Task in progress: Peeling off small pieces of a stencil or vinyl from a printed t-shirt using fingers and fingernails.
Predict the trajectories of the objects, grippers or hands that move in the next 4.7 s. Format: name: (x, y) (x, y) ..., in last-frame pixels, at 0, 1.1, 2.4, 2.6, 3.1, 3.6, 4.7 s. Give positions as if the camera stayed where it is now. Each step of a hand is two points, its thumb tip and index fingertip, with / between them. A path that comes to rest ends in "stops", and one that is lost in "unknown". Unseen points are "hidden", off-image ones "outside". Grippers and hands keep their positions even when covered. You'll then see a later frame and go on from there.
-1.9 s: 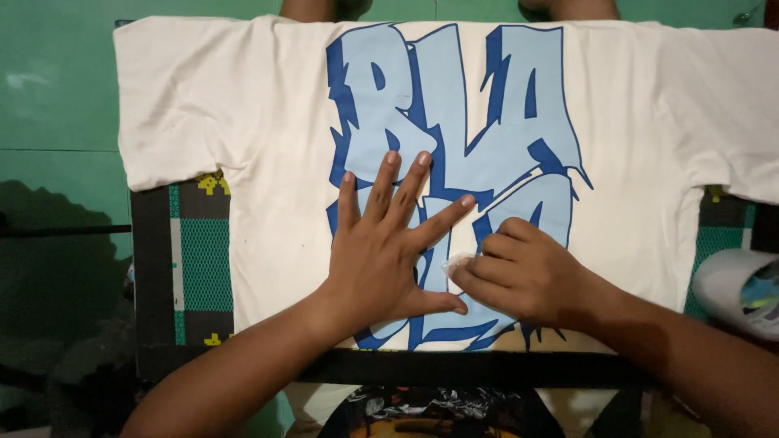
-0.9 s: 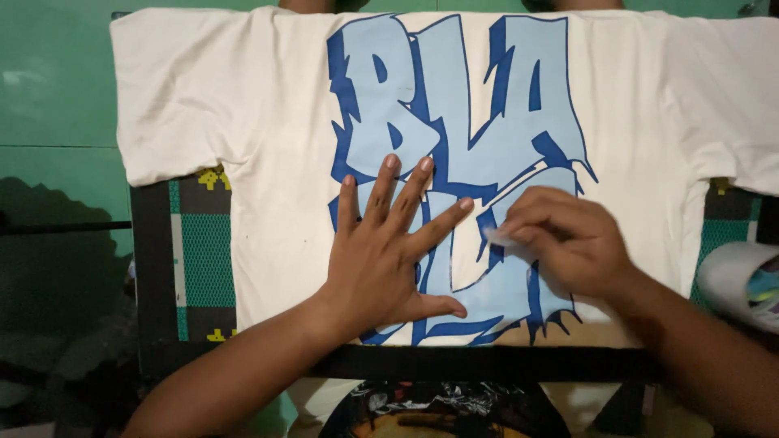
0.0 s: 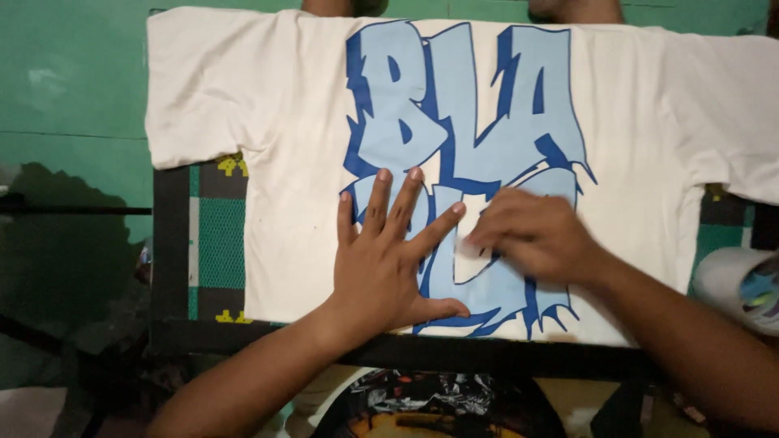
small wad of clear tape: (470, 247) (495, 218) (507, 207) (490, 225) (501, 214) (489, 226) (517, 228)
left hand: (474, 311)/(458, 204) (476, 314)/(455, 199) (491, 286)/(493, 173) (492, 282)/(495, 172) (495, 289)/(496, 173) (495, 288)/(496, 173) (506, 285)/(510, 185)
right hand: (488, 242)/(472, 245) (517, 227)/(504, 215) (538, 218)/(518, 208) (496, 247)/(488, 231) (523, 219)/(507, 216) (499, 239)/(488, 230) (533, 235)/(519, 228)

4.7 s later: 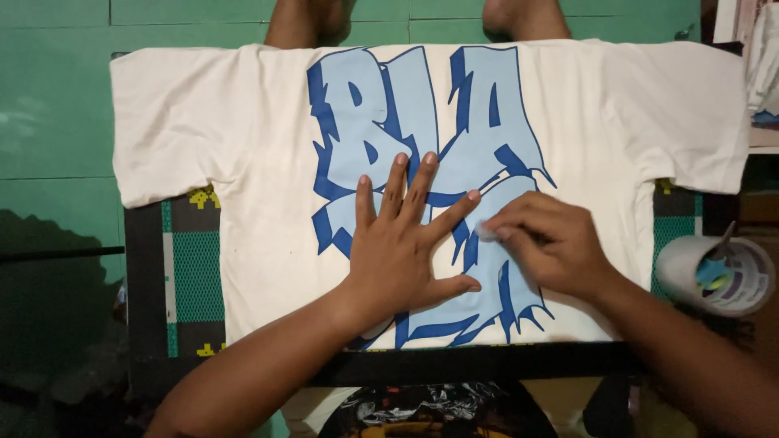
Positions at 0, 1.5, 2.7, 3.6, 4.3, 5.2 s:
right hand: (499, 235)/(485, 230) (499, 243)/(480, 241) (507, 236)/(491, 228) (486, 260)/(473, 241) (512, 243)/(498, 230) (512, 252)/(487, 241)

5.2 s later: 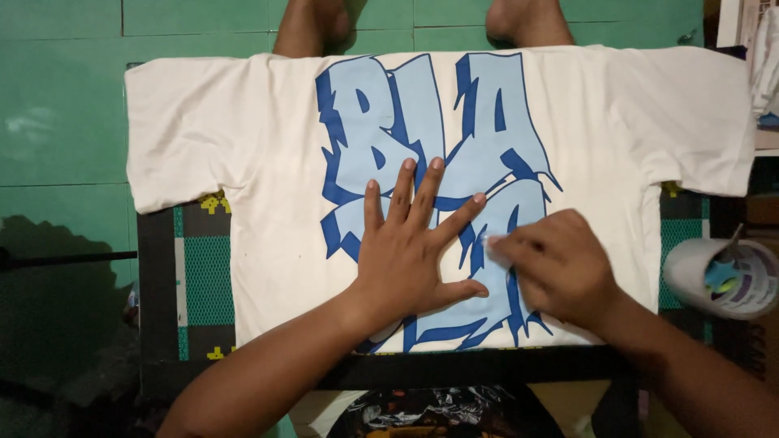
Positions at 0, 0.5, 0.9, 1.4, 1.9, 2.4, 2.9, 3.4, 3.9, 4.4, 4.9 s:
small wad of clear tape: (491, 243) (555, 217) (528, 223) (513, 226) (541, 213) (520, 223) (518, 228) (529, 223) (549, 203) (538, 240) (555, 222)
left hand: (489, 291)/(480, 193) (494, 281)/(487, 195) (512, 266)/(504, 181) (516, 268)/(518, 177) (520, 277)/(517, 179) (521, 276)/(518, 178) (516, 275)/(519, 180) (515, 278)/(514, 180) (516, 276)/(512, 182) (535, 283)/(540, 189) (531, 286)/(539, 192)
right hand: (519, 256)/(494, 245) (580, 230)/(561, 212) (542, 243)/(528, 223) (512, 251)/(508, 232) (551, 225)/(544, 216) (536, 230)/(522, 223) (518, 250)/(516, 231) (543, 229)/(532, 222) (566, 219)/(557, 204) (551, 258)/(536, 237) (565, 227)/(560, 217)

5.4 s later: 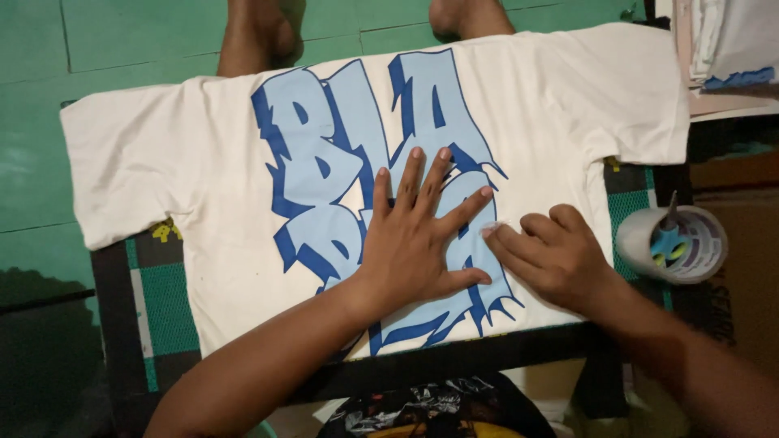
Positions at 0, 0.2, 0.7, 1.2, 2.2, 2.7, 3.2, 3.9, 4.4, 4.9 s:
small wad of clear tape: (489, 231) (502, 216) (488, 234) (526, 207) (486, 243) (498, 231) (494, 230) (485, 240) (503, 218) (488, 235)
left hand: (493, 274)/(485, 185) (489, 278)/(481, 187) (491, 277)/(484, 186) (483, 258)/(483, 189) (508, 271)/(494, 182) (509, 277)/(495, 181) (510, 278)/(497, 181) (509, 278)/(500, 180) (506, 288)/(500, 182) (509, 268)/(498, 181)
right hand: (499, 245)/(487, 230) (513, 218)/(503, 216) (497, 246)/(487, 234) (547, 221)/(532, 207) (513, 259)/(486, 242) (509, 253)/(498, 231) (522, 242)/(498, 237) (506, 270)/(486, 243) (526, 221)/(511, 219) (500, 255)/(488, 242)

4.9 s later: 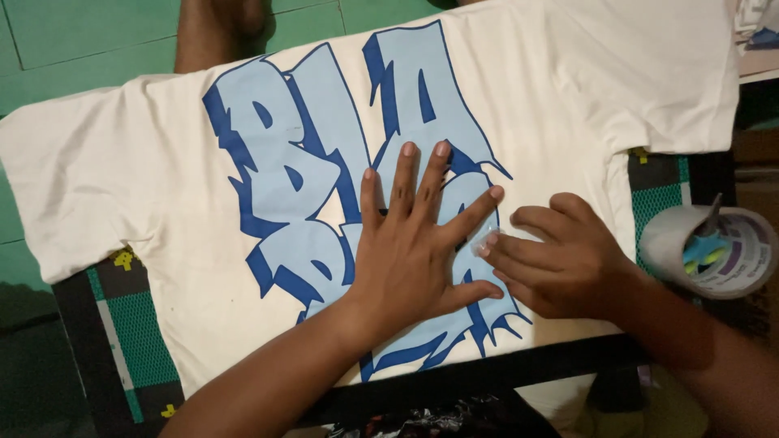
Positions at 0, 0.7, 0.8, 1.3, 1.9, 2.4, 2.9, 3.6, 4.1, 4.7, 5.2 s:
small wad of clear tape: (486, 245) (487, 249) (487, 247) (501, 224) (497, 228) (492, 242) (486, 250) (500, 249) (479, 252) (508, 232) (474, 249)
left hand: (508, 285)/(495, 185) (510, 295)/(495, 187) (510, 293)/(495, 186) (504, 299)/(492, 189) (504, 300)/(490, 189) (504, 301)/(494, 189) (503, 304)/(494, 189) stops
right hand: (499, 266)/(486, 254) (498, 270)/(496, 259) (495, 265)/(492, 261) (506, 237)/(514, 228) (508, 237)/(504, 228) (501, 259)/(492, 250) (496, 254)/(486, 251) (511, 259)/(499, 258) (492, 271)/(478, 257) (527, 244)/(520, 243) (494, 262)/(477, 255)

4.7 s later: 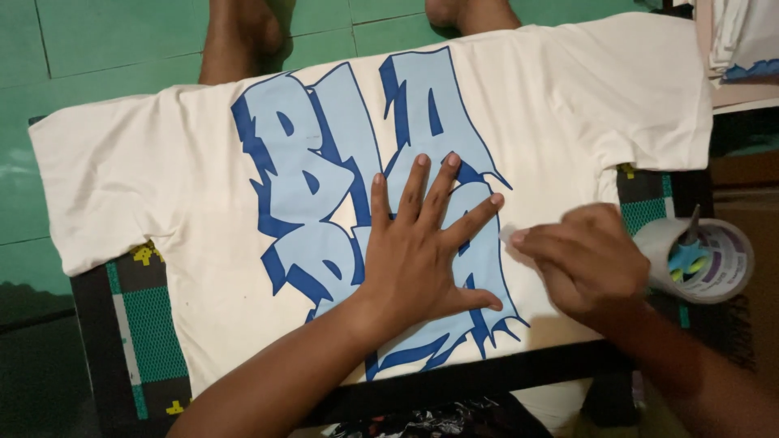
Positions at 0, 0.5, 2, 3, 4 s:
small wad of clear tape: (509, 235) (478, 251) (485, 246) (477, 252) (499, 265)
right hand: (526, 247)/(520, 245) (496, 264)/(480, 256) (501, 252)/(490, 248) (490, 269)/(480, 254) (514, 296)/(507, 263)

